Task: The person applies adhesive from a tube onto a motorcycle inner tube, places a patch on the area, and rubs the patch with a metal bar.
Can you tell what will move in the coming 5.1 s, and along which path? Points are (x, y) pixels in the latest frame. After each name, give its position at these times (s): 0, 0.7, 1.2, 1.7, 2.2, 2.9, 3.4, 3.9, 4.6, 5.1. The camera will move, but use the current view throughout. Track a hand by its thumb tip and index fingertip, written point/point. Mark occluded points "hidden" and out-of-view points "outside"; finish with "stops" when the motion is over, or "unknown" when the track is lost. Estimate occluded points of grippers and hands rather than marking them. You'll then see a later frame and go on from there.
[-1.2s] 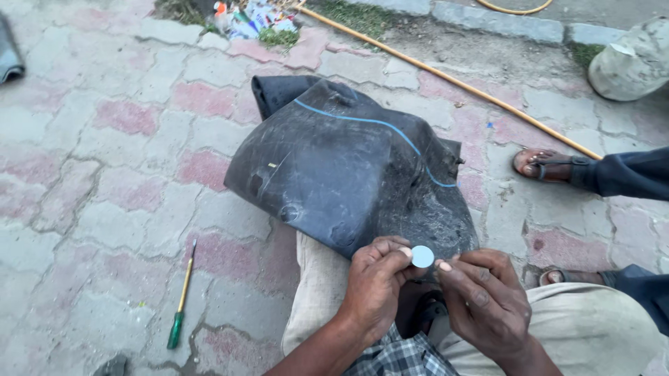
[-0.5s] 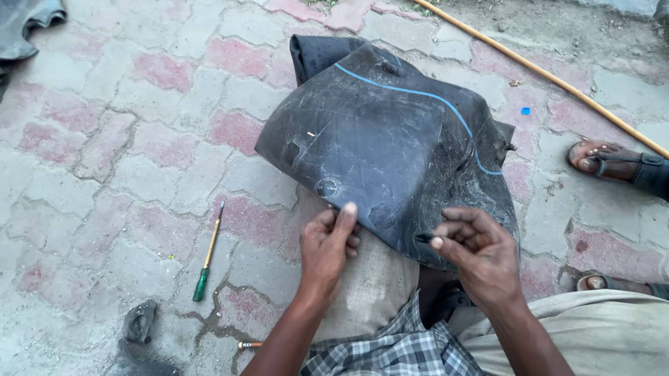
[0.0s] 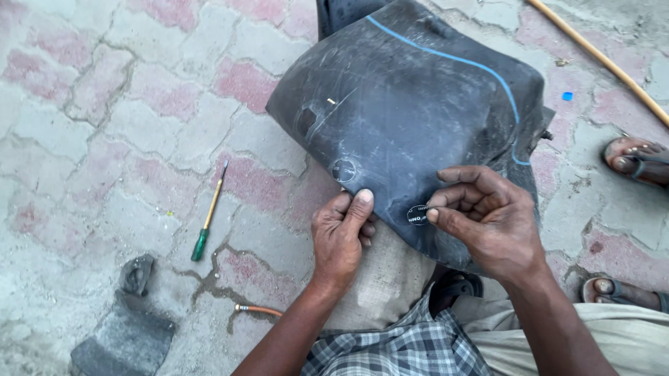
black rubber inner tube with blue stripe: (410, 125) (399, 117) (402, 118) (401, 116) (403, 119) (397, 123) (398, 133) (393, 129) (398, 132) (407, 135)
small round repair patch: (419, 215) (406, 210) (403, 209) (402, 208) (403, 207) (404, 197) (403, 203) (402, 208) (409, 202) (426, 202)
left hand: (366, 192)/(374, 215) (364, 189)/(375, 211) (366, 190)/(377, 210) (365, 194)/(374, 215) (371, 189)/(371, 209) (370, 185)/(374, 208) (369, 191)/(373, 210) (371, 190)/(373, 207) (373, 187)/(375, 204) (332, 100)/(341, 130)
right hand: (434, 212)/(440, 179) (420, 209)/(424, 174) (419, 205)/(425, 172) (405, 217)/(452, 148) (394, 215)/(435, 136) (395, 188)/(431, 124) (401, 188)/(431, 129) (401, 197)/(428, 136) (403, 179)/(426, 135) (454, 237)/(451, 191)

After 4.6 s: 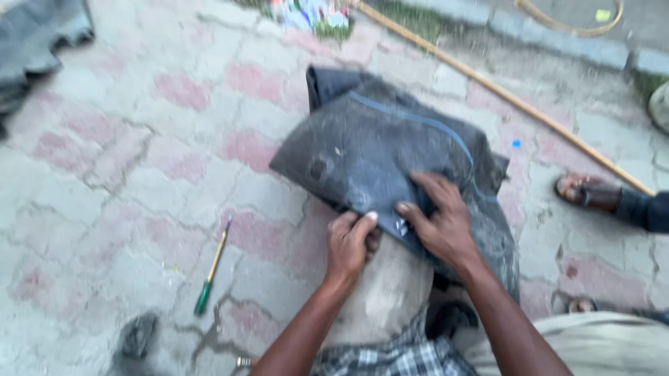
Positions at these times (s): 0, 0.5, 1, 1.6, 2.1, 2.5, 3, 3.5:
black rubber inner tube with blue stripe: (389, 167) (395, 173) (422, 165) (415, 201) (410, 200) (410, 199) (413, 186) (422, 198)
small round repair patch: (402, 226) (416, 228) (519, 259) hidden hidden hidden hidden hidden
small white matchstick: (339, 151) (339, 151) (467, 149) (402, 253) (400, 245) (407, 261) (409, 243) hidden
left hand: (371, 213)/(373, 229) (332, 145)/(337, 172) (427, 137)/(432, 133) (367, 243)/(360, 235) (373, 228)/(380, 239) (370, 247)/(379, 252) (388, 251)/(384, 250) (387, 254)/(370, 239)
right hand: (396, 205)/(412, 169) (444, 259)/(437, 216) (504, 282)/(537, 237) (475, 156)/(489, 135) (464, 139)/(470, 151) (470, 132)/(475, 131) (406, 259)/(419, 249) (466, 267)/(465, 255)

